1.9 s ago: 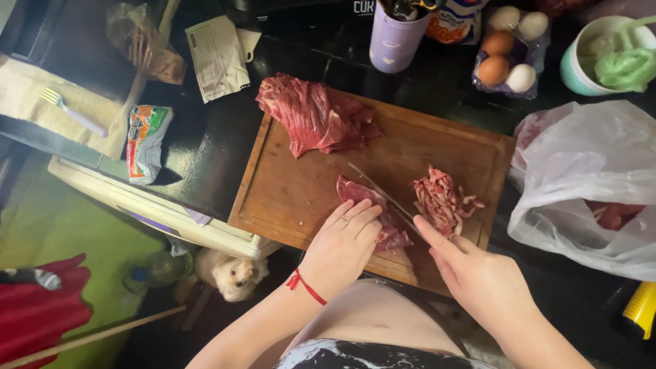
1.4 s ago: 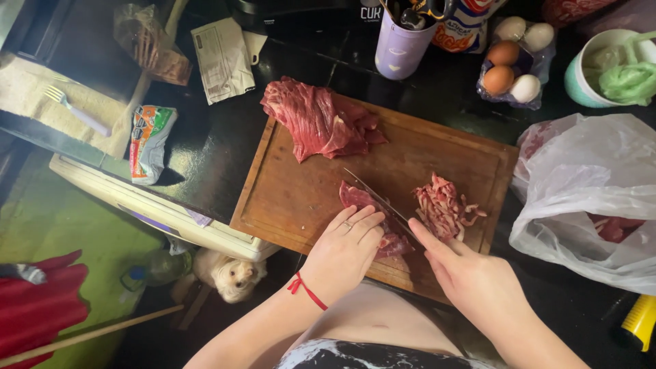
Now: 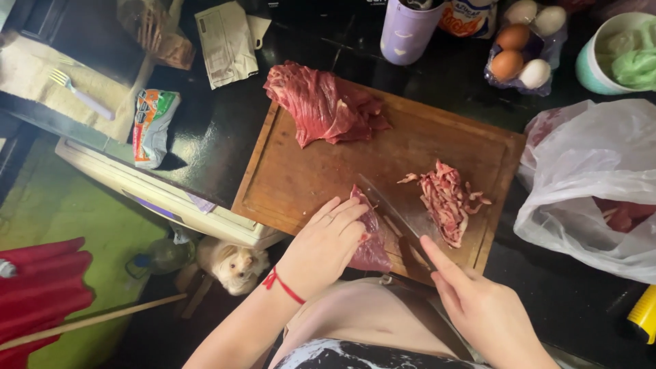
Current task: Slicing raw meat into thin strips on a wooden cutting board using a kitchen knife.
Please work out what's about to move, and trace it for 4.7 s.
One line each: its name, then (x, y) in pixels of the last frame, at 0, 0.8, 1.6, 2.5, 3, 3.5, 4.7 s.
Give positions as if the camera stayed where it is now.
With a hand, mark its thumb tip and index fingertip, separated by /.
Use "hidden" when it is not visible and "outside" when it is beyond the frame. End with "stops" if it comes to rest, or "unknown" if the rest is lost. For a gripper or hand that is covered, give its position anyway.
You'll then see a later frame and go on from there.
kitchen knife: (399, 217) (388, 212) (380, 208) (465, 272) (489, 274) (463, 273) (480, 269)
dark red slice of raw meat: (368, 238) (369, 237) (370, 237) (352, 222) (366, 208) (335, 195) (324, 102)
left hand: (364, 236)/(361, 231) (360, 233)/(361, 228) (362, 235)/(360, 232) (328, 211)/(340, 207) (336, 191)/(356, 187) (293, 165)/(304, 157) (433, 226)/(444, 214)
right hand: (439, 283)/(426, 243) (419, 281)/(412, 237) (398, 281)/(401, 237) (495, 338)/(492, 291) (513, 351)/(517, 298) (489, 349)/(490, 298) (492, 354)/(499, 315)

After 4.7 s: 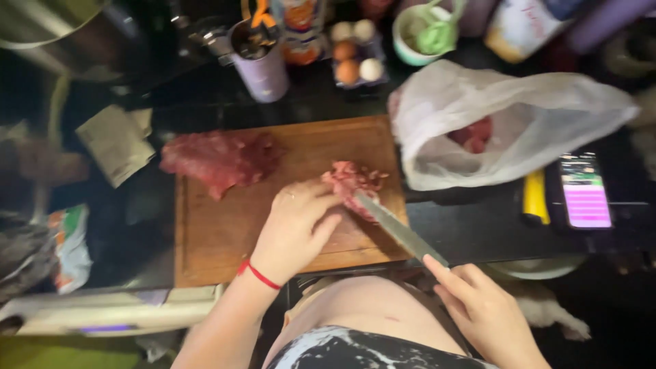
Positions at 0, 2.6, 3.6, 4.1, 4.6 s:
kitchen knife: (401, 232) hidden (467, 174) (470, 178) (460, 201)
fat-edged slice of raw meat: hidden (512, 127) (315, 212) (311, 217) (286, 227)
left hand: (335, 214)/(340, 201) (521, 104)/(520, 106) (319, 236)/(313, 236) (310, 208)/(298, 196) (332, 215)/(326, 204)

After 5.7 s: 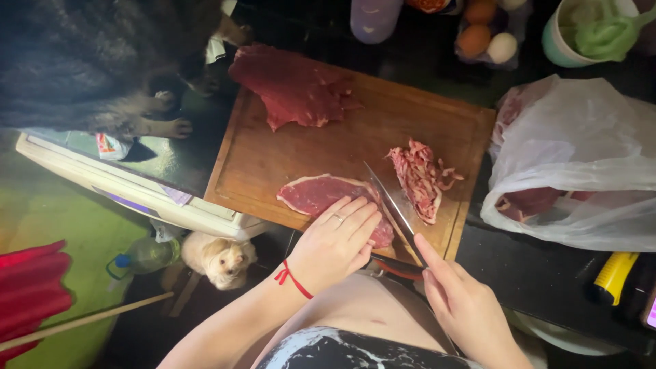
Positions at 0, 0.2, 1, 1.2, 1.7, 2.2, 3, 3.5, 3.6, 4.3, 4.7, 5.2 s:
kitchen knife: (396, 211) (392, 208) (379, 201) (375, 197) (387, 206) (384, 193) (354, 205) (372, 218) (376, 219) (371, 216) (402, 242) (420, 212)
fat-edged slice of raw meat: (336, 204) (335, 203) (331, 203) (330, 202) (333, 203) (326, 214) (325, 212) (333, 213) (332, 214) (333, 214) (332, 213) (327, 179)
left hand: (369, 238)/(379, 215) (368, 237)/(377, 216) (368, 239)/(376, 216) (367, 240)/(376, 216) (365, 236)/(376, 215) (340, 254)/(356, 264) (350, 240)/(350, 222) (351, 242)/(352, 224) (352, 242)/(353, 225) (354, 250)/(364, 230) (354, 246)/(359, 233) (309, 180)/(321, 173)
right hand: (427, 281)/(418, 240) (423, 277)/(413, 235) (417, 270)/(403, 231) (414, 260)/(398, 226) (427, 274)/(413, 236) (431, 258)/(412, 224) (403, 257)/(380, 224) (427, 277)/(405, 241) (432, 285)/(412, 245) (420, 278)/(400, 242) (448, 296)/(428, 257) (458, 272)/(442, 228)

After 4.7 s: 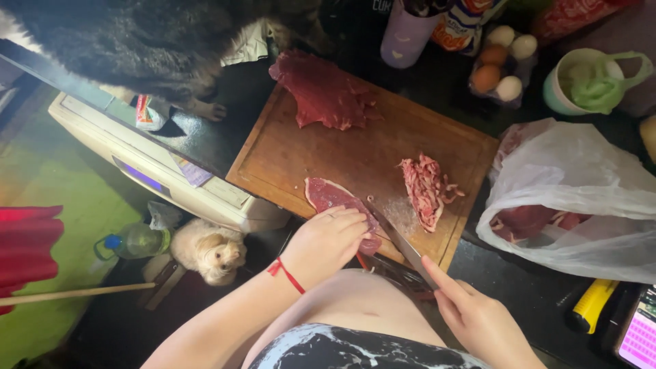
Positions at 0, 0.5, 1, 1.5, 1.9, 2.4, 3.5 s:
kitchen knife: (403, 244) (424, 216) (423, 213) (390, 187) (381, 175) (370, 159) (472, 232)
fat-edged slice of raw meat: (341, 209) (345, 173) (365, 199) (366, 199) (367, 199) (365, 197) (318, 170)
left hand: (361, 236)/(367, 226) (337, 163)/(347, 160) (349, 230)/(356, 240) (361, 214)/(360, 223) (367, 202)/(361, 203) (367, 203)/(364, 206) (377, 180)/(387, 176)
right hand: (440, 299)/(426, 260) (452, 274)/(442, 233) (446, 282)/(444, 241) (412, 254)/(408, 214) (412, 233)/(401, 199) (394, 218)/(386, 181) (491, 320)/(497, 281)

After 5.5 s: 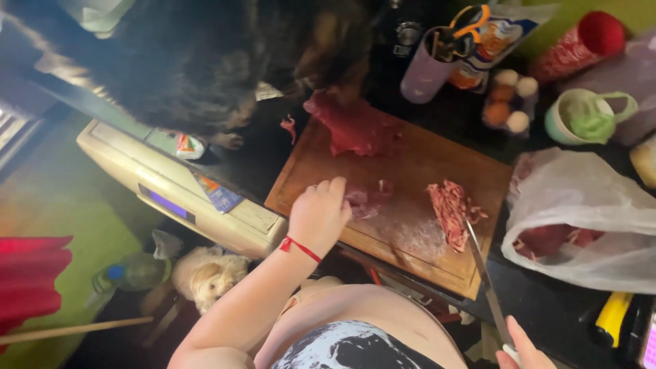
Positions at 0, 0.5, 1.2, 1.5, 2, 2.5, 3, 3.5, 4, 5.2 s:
kitchen knife: (485, 279) (497, 281) (461, 260) (440, 238) (437, 235) (436, 233) (455, 268) (462, 254) (453, 245) (459, 208)
fat-edged slice of raw meat: (360, 200) (407, 198) (416, 217) (397, 213) (396, 213) (394, 214) (397, 216) (401, 217) (400, 218) (401, 223)
left hand: (342, 203)/(341, 186) (399, 194)/(417, 191) (411, 225)/(416, 215) (435, 257)/(442, 248) (434, 257)/(440, 249) (432, 259)/(439, 250) (425, 258)/(437, 250) (436, 251)/(436, 245) (426, 246)/(427, 238) (382, 215)/(370, 183)
right hand: (500, 356)/(509, 317) (512, 351)/(520, 320) (487, 327)/(484, 289) (476, 305)/(467, 269) (475, 297)/(464, 262) (470, 291)/(462, 256) (499, 340)/(491, 303) (495, 313)/(485, 275) (490, 301)/(477, 263) (481, 269)/(479, 233)

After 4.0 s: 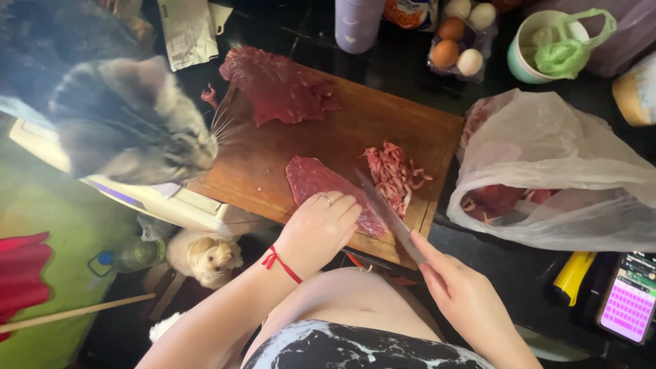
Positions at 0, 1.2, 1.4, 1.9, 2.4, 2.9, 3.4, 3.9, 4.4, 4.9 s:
kitchen knife: (391, 216) (394, 175) (380, 193) (394, 188) (401, 197) (375, 210) (364, 206) (360, 202) (360, 205) (376, 208)
fat-edged slice of raw meat: (328, 192) (336, 196) (338, 198) (334, 206) (313, 172) (322, 175) (321, 174) (318, 174) (320, 177) (323, 177)
left hand: (354, 221)/(356, 212) (314, 190)/(295, 155) (310, 188)/(305, 165) (300, 194)/(299, 187) (341, 213)/(353, 209) (351, 219)/(359, 216) (355, 223)/(359, 222) (356, 225)/(357, 225) (354, 226)/(358, 225) (351, 232)/(357, 229)
right hand: (427, 273)/(415, 234) (418, 240)/(414, 202) (414, 253)/(404, 214) (421, 253)/(416, 214) (424, 269)/(423, 226) (402, 280)/(400, 240) (388, 278)/(386, 239) (384, 271)/(381, 236) (384, 276)/(381, 240) (395, 281)/(397, 241)

